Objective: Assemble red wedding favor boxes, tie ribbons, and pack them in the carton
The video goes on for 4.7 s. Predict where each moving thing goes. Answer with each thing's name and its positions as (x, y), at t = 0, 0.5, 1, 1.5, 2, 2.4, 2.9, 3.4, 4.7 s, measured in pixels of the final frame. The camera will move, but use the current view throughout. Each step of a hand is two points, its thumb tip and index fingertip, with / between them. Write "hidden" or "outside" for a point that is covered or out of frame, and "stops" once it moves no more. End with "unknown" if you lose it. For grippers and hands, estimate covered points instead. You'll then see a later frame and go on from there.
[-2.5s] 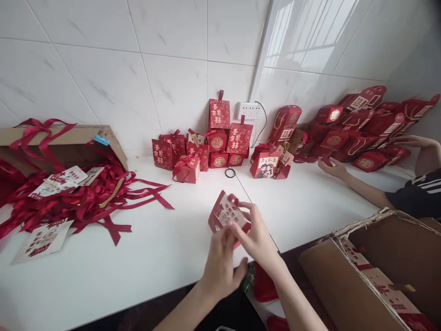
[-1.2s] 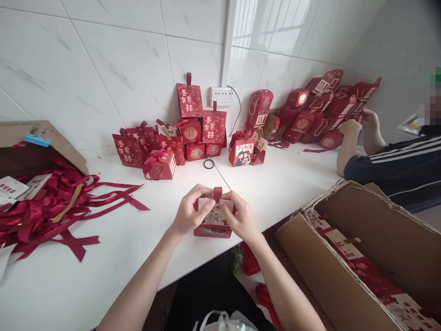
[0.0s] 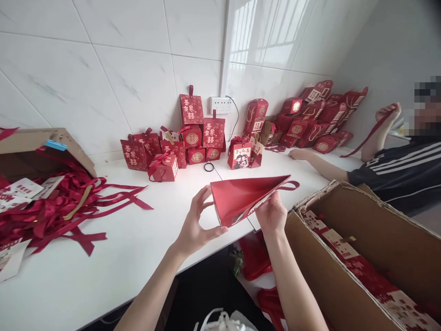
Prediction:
red triangular favor box with cream printed panel and red loop: (240, 198) (288, 228) outside outside outside (384, 259) (327, 242) (331, 243) hidden
red triangular favor box with bride and groom picture and red loop: (240, 155) (240, 155) (240, 155) (240, 155) (240, 155) (240, 155) (240, 155) (240, 155) (206, 212)
left hand: (229, 227)/(208, 186) (274, 217)/(268, 201) (325, 247)/(334, 236) (320, 249)/(322, 238) (321, 249)/(323, 238) (321, 249)/(325, 240) (322, 252)/(326, 241) (319, 256)/(327, 239) (210, 196)/(206, 171)
right hand: (274, 188)/(266, 184) (311, 221)/(299, 213) outside outside outside (432, 275)/(423, 268) (332, 247)/(334, 243) (335, 248)/(337, 245) (211, 182)/(207, 184)

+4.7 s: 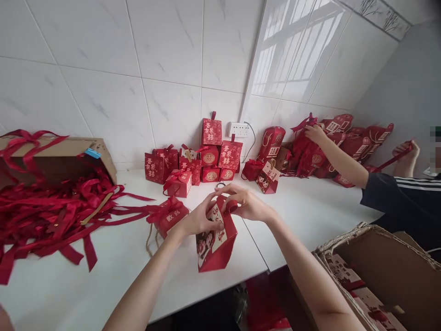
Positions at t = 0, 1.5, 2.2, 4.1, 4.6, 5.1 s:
red triangular favor box with bride and groom picture and red loop: (216, 239) (210, 240) (217, 229) outside outside outside
left hand: (225, 222)/(221, 194) (209, 221)/(215, 217) (208, 250)/(197, 216) unknown
right hand: (227, 208)/(223, 210) (219, 221)/(215, 224) (238, 216)/(239, 218) outside outside outside

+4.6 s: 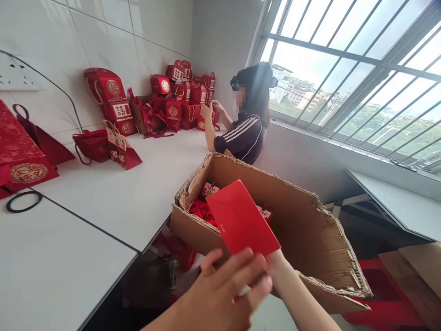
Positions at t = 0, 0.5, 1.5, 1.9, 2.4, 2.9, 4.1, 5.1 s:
red triangular favor box with bride and groom picture and red loop: (241, 223) (230, 239) (244, 246) (254, 198) (252, 221) (257, 203) hidden hidden
left hand: (253, 292)/(267, 277) (198, 288)/(178, 288) (209, 272)/(202, 237) (214, 232)/(218, 215) (210, 235)/(215, 222) (213, 235)/(217, 220) (33, 312)/(29, 278) unknown
right hand: (246, 220)/(241, 221) (252, 214)/(244, 212) (270, 220)/(268, 219) (273, 185)/(274, 187) (266, 194)/(262, 198) (268, 196)/(271, 198) unknown

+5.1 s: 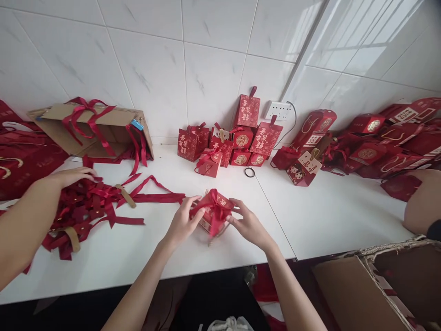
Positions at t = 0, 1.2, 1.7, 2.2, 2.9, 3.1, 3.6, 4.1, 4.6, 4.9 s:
red favor box with ribbon bow and rope handles: (213, 214) (230, 225) (229, 224) (228, 222) (228, 221) (227, 221) (251, 218) (368, 250) outside hidden
left hand: (204, 208)/(202, 198) (229, 217)/(228, 220) (230, 217)/(228, 219) (217, 211)/(215, 214) (214, 212)/(209, 225) (214, 212)/(208, 226) (253, 233)/(247, 246) (292, 208)/(290, 215) (391, 281)/(378, 285) (385, 276)/(377, 283)
right hand: (229, 213)/(229, 200) (223, 250)/(218, 253) (255, 222)/(255, 236) (237, 203)/(253, 217) (241, 208)/(247, 220) (246, 207)/(247, 220) (249, 233)/(268, 202) (406, 264)/(358, 245) outside unknown

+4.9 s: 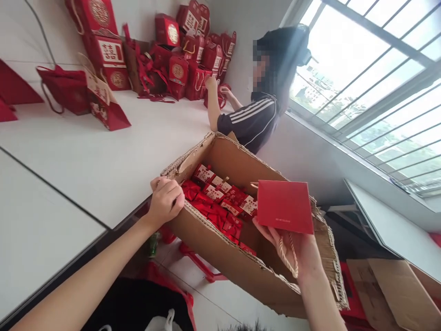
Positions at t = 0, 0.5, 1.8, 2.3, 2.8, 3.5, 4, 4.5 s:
red favor box with ribbon bow and rope handles: (284, 208) (271, 207) (253, 241) (251, 239) hidden hidden hidden hidden
red and cream favor box with cartoon couple and gold loop: (105, 103) (105, 103) (105, 103) (105, 103) (105, 103) (99, 112) outside outside
left hand: (181, 193)/(180, 202) (182, 193)/(180, 201) (179, 196)/(177, 202) (178, 196)/(176, 204) (185, 195)/(185, 198) outside unknown
right hand: (302, 208)/(275, 204) (275, 220)/(282, 196) (258, 233)/(258, 229) (251, 233)/(252, 229) unknown

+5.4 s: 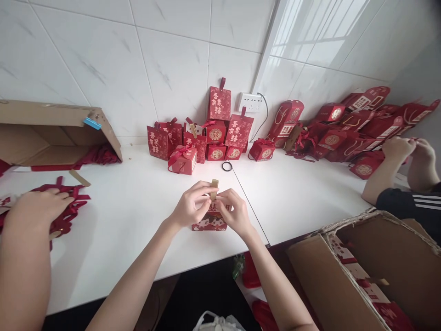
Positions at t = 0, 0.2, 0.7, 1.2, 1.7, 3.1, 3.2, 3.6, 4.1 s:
red and cream favor box with cartoon couple and gold loop: (209, 214) (210, 214) (210, 216) (219, 213) (232, 220) (282, 234) (294, 246) (360, 314) outside
left hand: (211, 199)/(219, 192) (211, 198)/(220, 191) (211, 197)/(214, 186) (213, 231)/(199, 195) (210, 197)/(219, 201) (270, 261)/(267, 248) (277, 267)/(276, 250) (334, 307)/(344, 292) (402, 316)/(414, 306)
right hand: (218, 201)/(214, 202) (218, 199)/(215, 202) (217, 199)/(216, 203) (253, 197)/(252, 197) (247, 208)/(240, 205) (333, 207)/(337, 233) (354, 224)/(355, 247) outside unknown

